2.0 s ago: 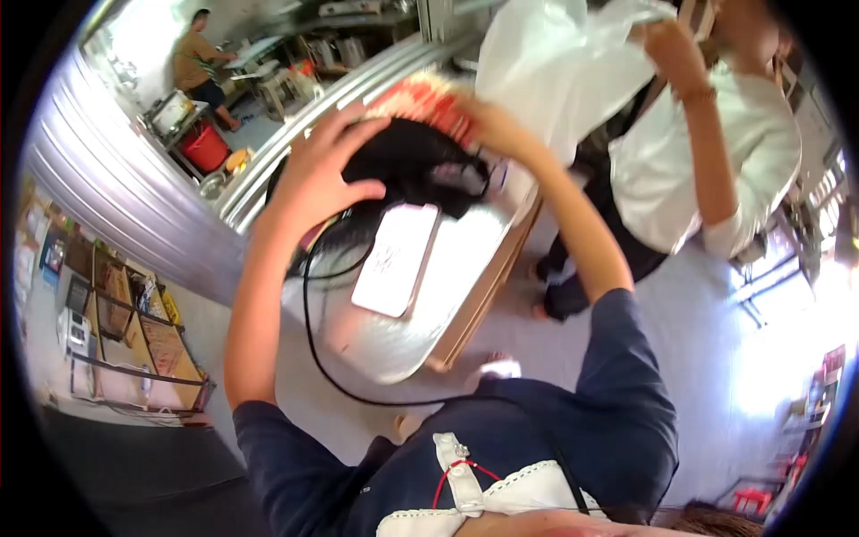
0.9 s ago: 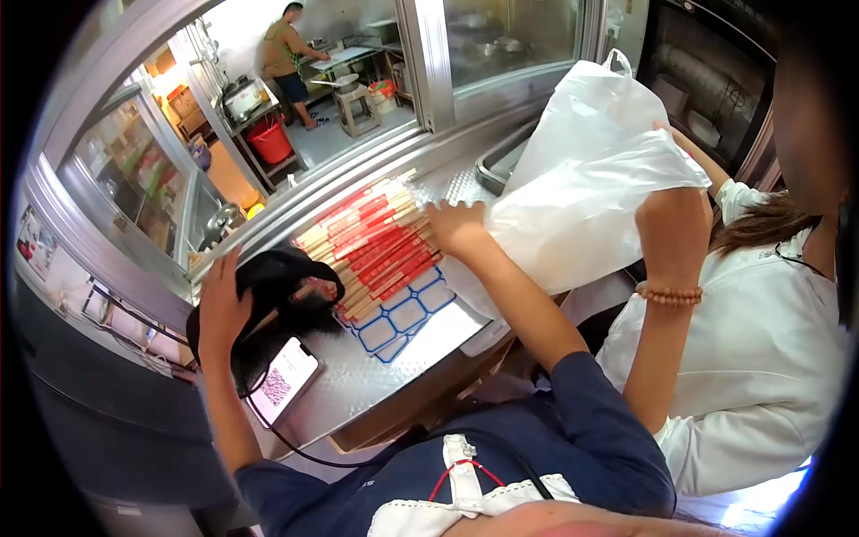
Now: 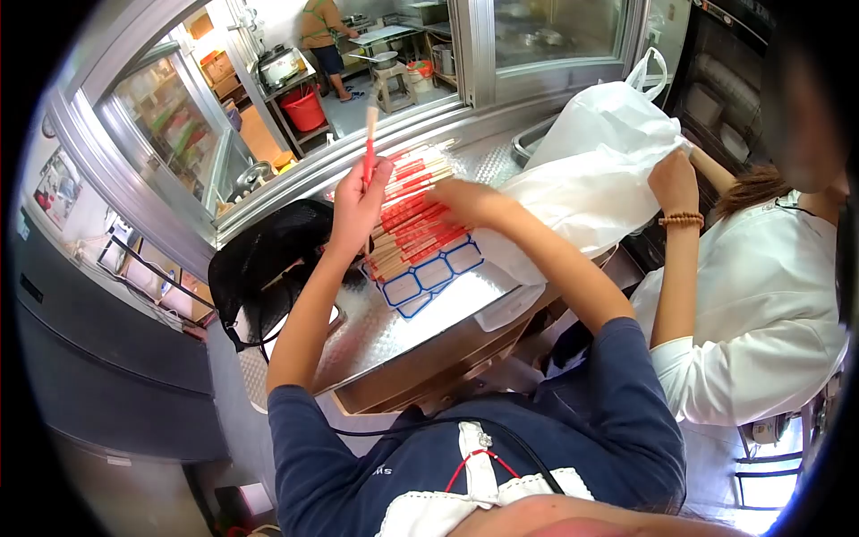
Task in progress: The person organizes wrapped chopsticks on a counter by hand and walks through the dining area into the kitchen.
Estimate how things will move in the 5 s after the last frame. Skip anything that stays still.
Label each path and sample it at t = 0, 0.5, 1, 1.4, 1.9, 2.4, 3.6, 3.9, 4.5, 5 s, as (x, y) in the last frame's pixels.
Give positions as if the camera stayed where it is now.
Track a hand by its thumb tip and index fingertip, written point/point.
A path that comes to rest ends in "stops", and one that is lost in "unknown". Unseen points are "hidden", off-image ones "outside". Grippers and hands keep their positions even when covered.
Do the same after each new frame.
bundle of red-wrapped chopsticks: (368, 172) (337, 211) (324, 222) (316, 216) (309, 218) (329, 209) (292, 222) (291, 229) (298, 222) (276, 227)
left hand: (385, 165)/(392, 169) (358, 183)/(371, 182) (322, 194)/(339, 182) (308, 177)/(326, 183) (311, 188)/(327, 182) (327, 181)/(353, 170) (297, 193)/(297, 182) (286, 197)/(290, 183) (278, 186)/(290, 202) (273, 191)/(278, 209)
right hand: (444, 217)/(431, 205) (441, 215)/(439, 207) (438, 161)/(440, 161) (425, 224)/(418, 214) (445, 215)/(438, 211) (358, 209)/(367, 207) (424, 206)/(421, 204) (439, 182)/(427, 177) (363, 253)/(353, 240) (408, 246)/(400, 238)

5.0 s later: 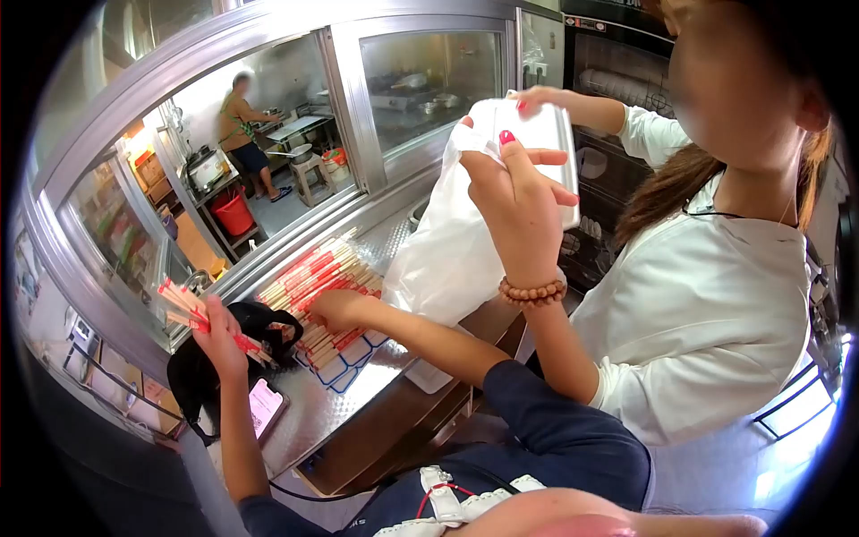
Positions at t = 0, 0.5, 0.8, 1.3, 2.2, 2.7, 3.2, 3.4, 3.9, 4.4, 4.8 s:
bundle of red-wrapped chopsticks: (215, 326) (196, 328) (237, 310) (209, 314) (210, 335) (210, 332) (231, 316) (237, 306) (216, 305) (206, 314) (194, 315)
left hand: (208, 296)/(214, 311) (193, 300)/(195, 290) (235, 288)/(247, 277) (201, 279)/(208, 273) (212, 309)/(212, 296) (213, 309)/(214, 300) (275, 321)/(250, 292) (275, 312)/(261, 295) (236, 292)/(233, 284) (222, 298)/(220, 288) (206, 296)/(205, 285)
right hand: (331, 329)/(323, 324) (277, 271)/(280, 265) (243, 293)/(244, 283) (327, 301)/(318, 296) (316, 278)/(316, 268) (339, 303)/(336, 295) (258, 306)/(252, 297) (260, 316)/(245, 305) (340, 301)/(332, 298) (337, 276)/(324, 269) (286, 254)/(280, 246)

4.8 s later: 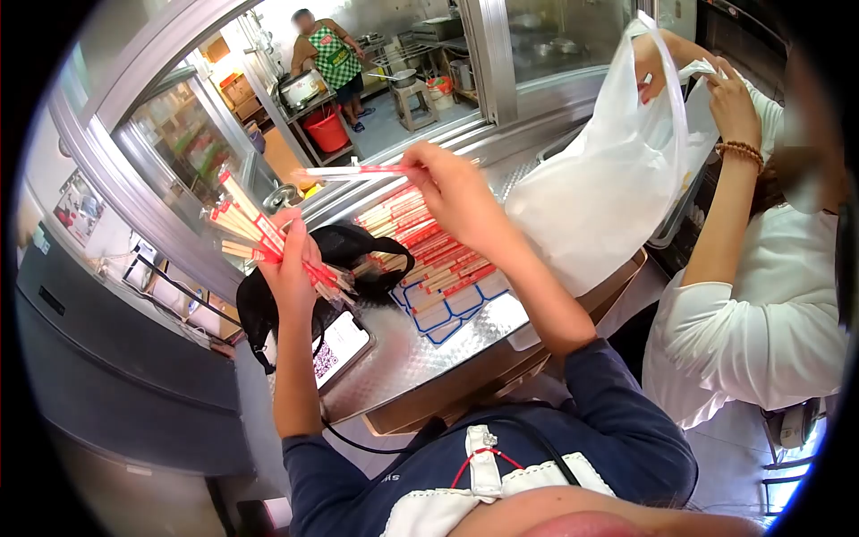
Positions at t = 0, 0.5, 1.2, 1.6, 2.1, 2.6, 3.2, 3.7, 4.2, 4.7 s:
bundle of red-wrapped chopsticks: (279, 242) (293, 231) (286, 226) (278, 233) (295, 230) (314, 227) (308, 225) (301, 236) (290, 236) (282, 236)
left hand: (297, 221)/(297, 207) (311, 208)/(308, 211) (285, 206)/(297, 209) (282, 207)/(288, 215) (304, 202)/(309, 204) (326, 206)/(320, 194) (316, 204)/(314, 194) (290, 198)/(301, 187) (286, 203)/(287, 200) (292, 205)/(285, 202)
right hand: (410, 181)/(403, 169) (351, 233)/(351, 222) (439, 239)/(430, 230) (442, 224)/(444, 216) (367, 197)/(369, 196) (342, 224)/(352, 216) (432, 145)/(356, 170) (443, 234)/(429, 224) (410, 172)/(409, 167) (356, 240)/(357, 227)

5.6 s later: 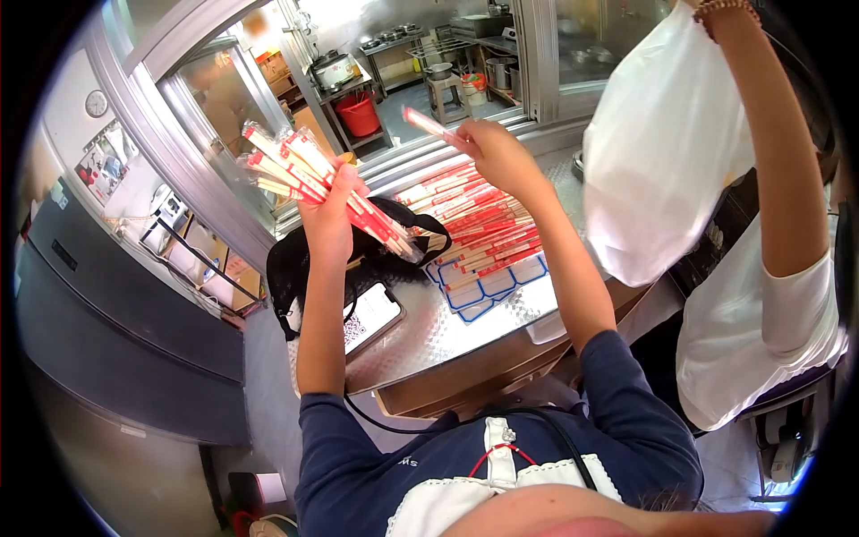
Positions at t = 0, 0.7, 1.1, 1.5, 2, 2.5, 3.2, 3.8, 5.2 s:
bundle of red-wrapped chopsticks: (329, 192) (349, 191) (353, 190) (328, 199) (334, 201) (275, 205) (286, 197) (302, 204) (306, 197)
left hand: (345, 169)/(340, 159) (369, 169)/(362, 164) (373, 173)/(368, 155) (334, 167)/(329, 154) (333, 162)/(344, 160) (274, 171)/(265, 169) (302, 167)/(293, 165) (300, 166)/(289, 148) (320, 168)/(307, 158)
right hand: (464, 140)/(463, 137) (399, 163)/(399, 156) (405, 166)/(405, 161) (360, 179)/(362, 174) (373, 187)/(362, 170) (472, 219)/(463, 216) (410, 141)/(404, 126) (407, 188)/(400, 165) (476, 160)/(476, 157)

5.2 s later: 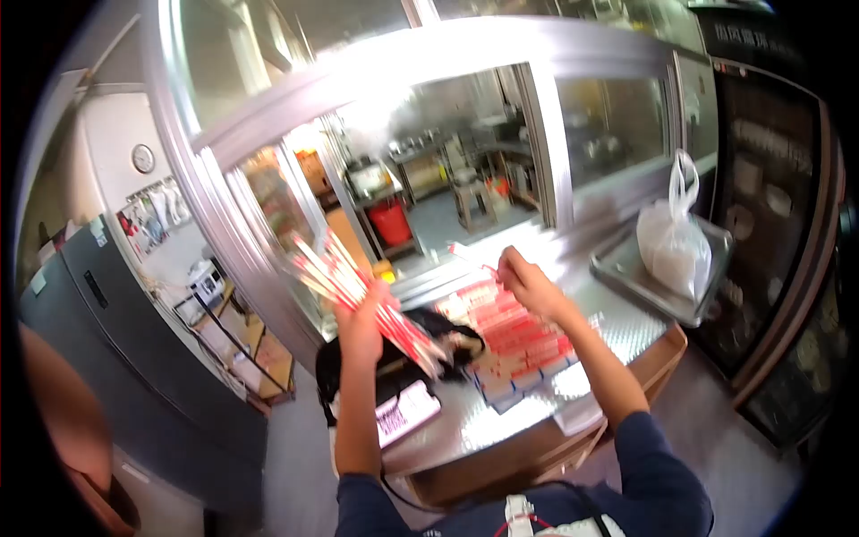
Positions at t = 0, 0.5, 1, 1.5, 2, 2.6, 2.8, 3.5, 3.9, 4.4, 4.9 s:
bundle of red-wrapped chopsticks: (365, 303) (407, 302) (419, 307) (412, 307) (402, 309) (404, 306) (412, 305) (423, 307) (401, 306) (405, 304) (379, 304)
left hand: (378, 281)/(366, 270) (431, 296)/(421, 285) (438, 304)/(433, 294) (434, 298)/(430, 298) (427, 305)/(421, 290) (426, 308)/(420, 295) (431, 305)/(425, 293) (442, 303)/(443, 284) (418, 289)/(411, 274) (427, 296)/(418, 273) (378, 284)/(366, 265)
right hand: (505, 274)/(505, 271) (439, 301)/(435, 296) (468, 319)/(454, 310) (529, 331)/(524, 323) (531, 332)/(529, 330) (542, 328)/(534, 324) (565, 310)/(562, 306) (458, 323)/(461, 317) (532, 338)/(525, 327) (532, 342)/(530, 334) (551, 324)/(545, 319)

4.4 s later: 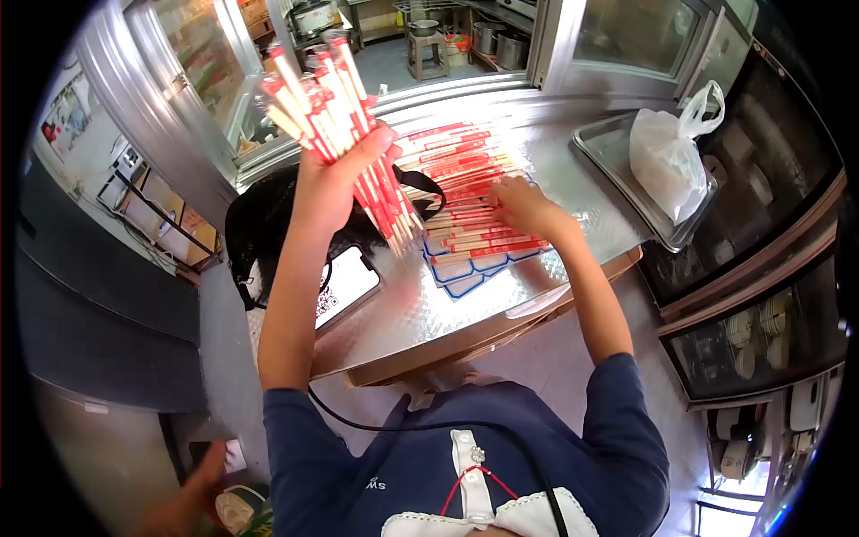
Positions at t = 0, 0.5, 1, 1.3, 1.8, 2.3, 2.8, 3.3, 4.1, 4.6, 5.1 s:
bundle of red-wrapped chopsticks: (345, 145) (305, 143) (350, 140) (457, 238) (482, 232) (501, 256) (492, 253) stops
pile of red-wrapped chopsticks: (463, 191) (463, 191) (474, 159) (459, 166) stops
left hand: (380, 134)/(370, 101) (306, 111)/(290, 85) (270, 101)/(280, 97) (426, 219)/(418, 210) (496, 309)/(476, 256) (481, 287)/(470, 240) (481, 282)/(465, 240) stops
right hand: (498, 213)/(496, 203) (529, 199)/(522, 191) (495, 201)/(480, 182) (537, 170)/(531, 149) (523, 241)/(498, 214) (493, 210)/(485, 197) (505, 240)/(480, 230) (509, 215)/(495, 205) (495, 211)/(488, 197) (498, 229)/(481, 219) (487, 211)/(480, 193)

